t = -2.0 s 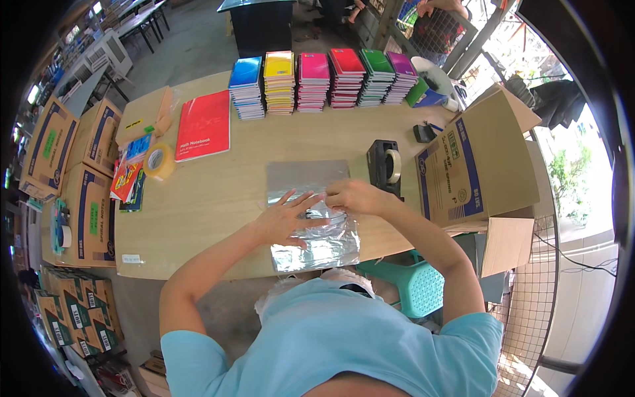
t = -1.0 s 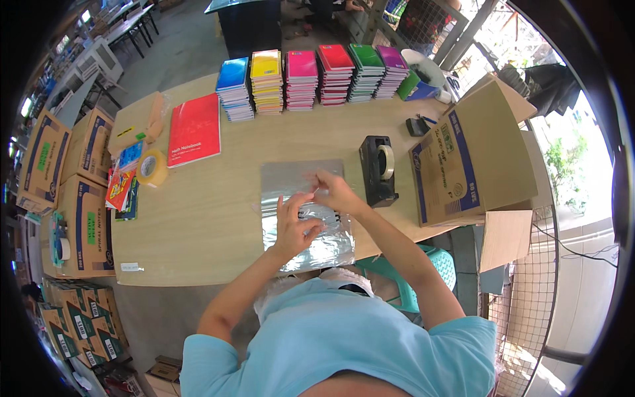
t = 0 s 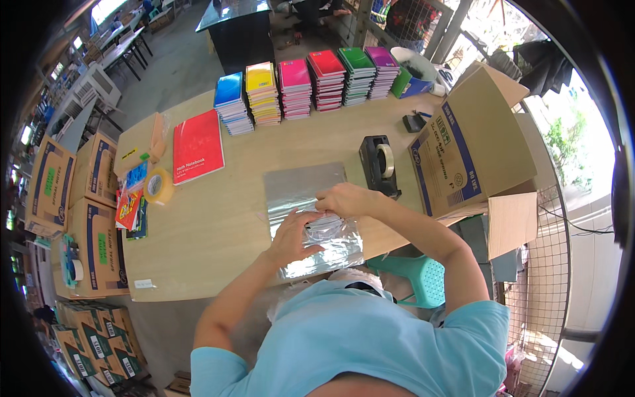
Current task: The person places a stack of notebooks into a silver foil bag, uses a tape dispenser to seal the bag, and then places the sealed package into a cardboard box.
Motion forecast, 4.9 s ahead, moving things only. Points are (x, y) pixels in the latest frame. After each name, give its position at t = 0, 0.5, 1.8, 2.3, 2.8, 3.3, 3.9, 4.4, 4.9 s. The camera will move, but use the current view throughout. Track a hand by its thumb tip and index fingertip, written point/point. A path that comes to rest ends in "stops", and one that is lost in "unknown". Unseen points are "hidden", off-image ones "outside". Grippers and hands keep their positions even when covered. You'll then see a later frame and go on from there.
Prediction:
left hand: (321, 243)/(321, 223) (325, 251)/(327, 226) (320, 220)/(312, 198) (323, 222)/(320, 213) (323, 220)/(321, 217) (325, 222)/(324, 220) (335, 220)/(328, 174) (321, 229)/(303, 194) (325, 233)/(304, 196)
right hand: (329, 213)/(325, 208) (326, 216)/(310, 182) (326, 210)/(320, 193) (334, 223)/(330, 216) (392, 194)/(393, 196) (338, 220)/(341, 228) (327, 241)/(319, 238) (337, 232)/(339, 199) (325, 239)/(331, 193)

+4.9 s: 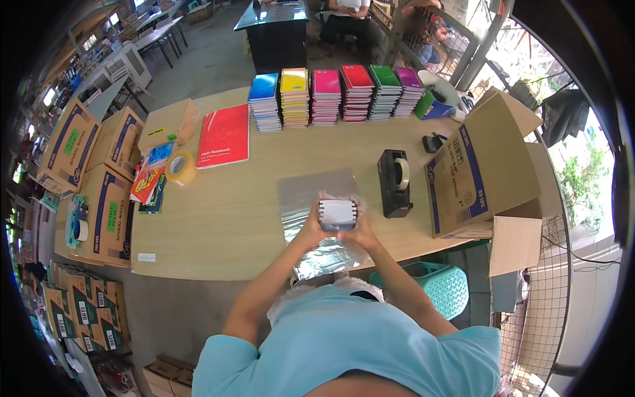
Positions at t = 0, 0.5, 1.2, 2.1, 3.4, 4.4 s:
left hand: (338, 234)/(323, 196) (335, 232)/(316, 214) (326, 238)/(333, 218) (335, 232)/(339, 220) (333, 216)/(323, 198) (336, 220)/(333, 220)
right hand: (337, 239)/(350, 197) (361, 228)/(354, 208) (358, 210)/(353, 205) (332, 215)/(329, 184) (341, 224)/(339, 220) (380, 224)/(377, 227)

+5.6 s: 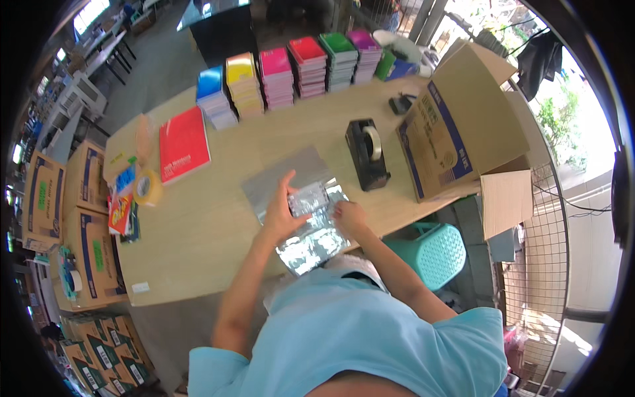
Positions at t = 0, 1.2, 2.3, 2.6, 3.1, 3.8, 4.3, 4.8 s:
plastic-wrapped notebook bundle: (309, 200) (459, 158) hidden hidden hidden hidden hidden hidden
stack of multicolored spiral notebooks: hidden hidden hidden hidden hidden (212, 68) (233, 129) (254, 126)
left hand: (309, 216)/(292, 175) (289, 243)/(279, 208) (319, 249)/(296, 206) (325, 246)/(302, 204) (252, 161)/(246, 148) (201, 76)/(199, 70) (200, 130)/(220, 118) (245, 126)/(246, 118)
right hand: (328, 211)/(336, 209) (462, 144)/(457, 151) (483, 150)/(481, 132) (345, 246)/(336, 216) (361, 224)/(337, 202) (240, 68)/(249, 62) (235, 64)/(245, 62) (287, 61)/(297, 59)

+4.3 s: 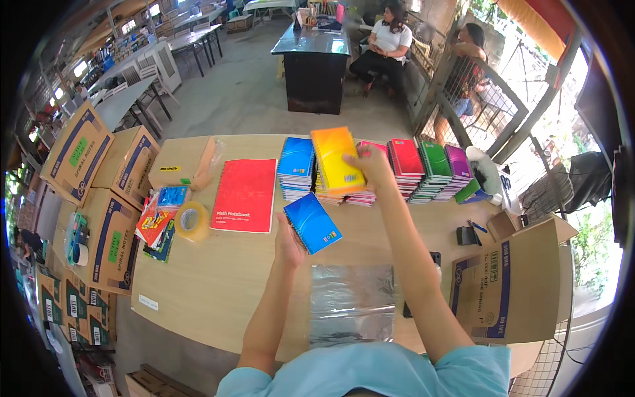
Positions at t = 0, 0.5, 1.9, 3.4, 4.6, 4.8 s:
stack of multicolored spiral notebooks: (313, 223) (333, 227) (341, 222) (324, 237) (361, 250) (365, 246)
left hand: (279, 211)/(302, 203) (326, 226)/(328, 212) (336, 220)/(331, 206) (322, 233)/(315, 220) (360, 247)/(357, 231) (366, 244)/(363, 228)
right hand: (340, 156)/(349, 152) (387, 164)/(396, 165) (381, 161)/(382, 138) (332, 177)/(328, 164) (424, 179)/(434, 165) (445, 163)/(448, 156)

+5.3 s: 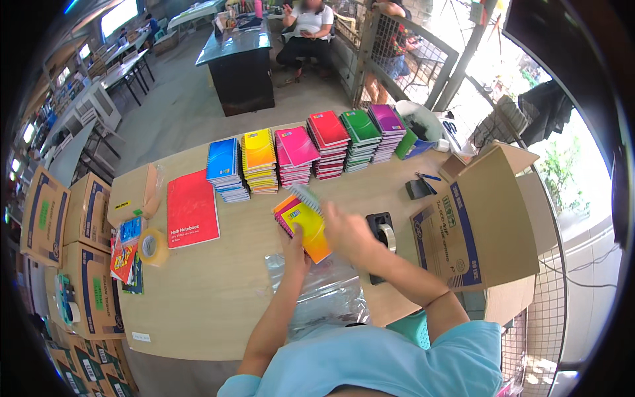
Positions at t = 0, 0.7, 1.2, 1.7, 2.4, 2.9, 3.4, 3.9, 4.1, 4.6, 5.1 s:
stack of multicolored spiral notebooks: (305, 228) (304, 233) (320, 249) (318, 250) (317, 261) (342, 306) (312, 281) (314, 283) (314, 283) (304, 293) (287, 307)
purple spiral notebook: (386, 118) (386, 118) (386, 118) (386, 118) (315, 258) hidden hidden hidden hidden hidden (302, 302)
left hand: (302, 224)/(289, 214) (300, 229)/(301, 221) (303, 234)/(314, 232) (308, 246)/(312, 240) (301, 259)/(304, 247) (324, 320)/(328, 292) (320, 304)/(294, 265) (322, 304)/(300, 269) (322, 300)/(301, 268) (295, 293)/(302, 277) (275, 292)/(305, 283)
right hand: (326, 232)/(326, 215) (340, 142)/(333, 131) (342, 212)/(331, 213) (395, 119)/(400, 119) (334, 268)/(345, 258) (354, 308)/(336, 284) (317, 305)/(326, 254) (318, 308)/(324, 259) (313, 303)/(322, 265) (324, 283)/(322, 269) (324, 298)/(319, 286)

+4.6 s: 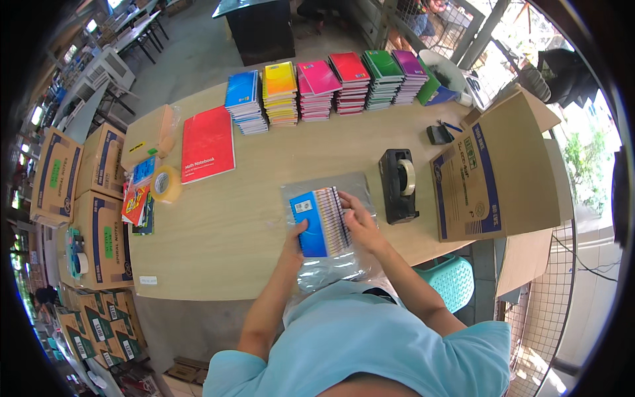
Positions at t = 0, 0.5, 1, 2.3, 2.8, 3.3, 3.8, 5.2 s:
stack of multicolored spiral notebooks: (319, 222) (300, 233) (340, 196) (328, 174) (334, 217) (340, 225) (342, 225) (326, 220)
purple spiral notebook: hidden (316, 227) (359, 193) (406, 58) (412, 63) stops
left hand: (310, 222)/(318, 208) (289, 216)/(322, 207) (304, 198)/(327, 184) (313, 177)/(320, 169) (344, 237)/(322, 202) (343, 244)/(328, 215) (345, 241)/(330, 215) (312, 275)/(304, 258)
right hand: (342, 210)/(340, 198) (341, 222)/(337, 210) (357, 196)/(363, 194) (398, 58)/(402, 56) (338, 243)/(346, 195) (350, 254)/(360, 195) (345, 249)/(353, 203) (350, 226)/(355, 216)

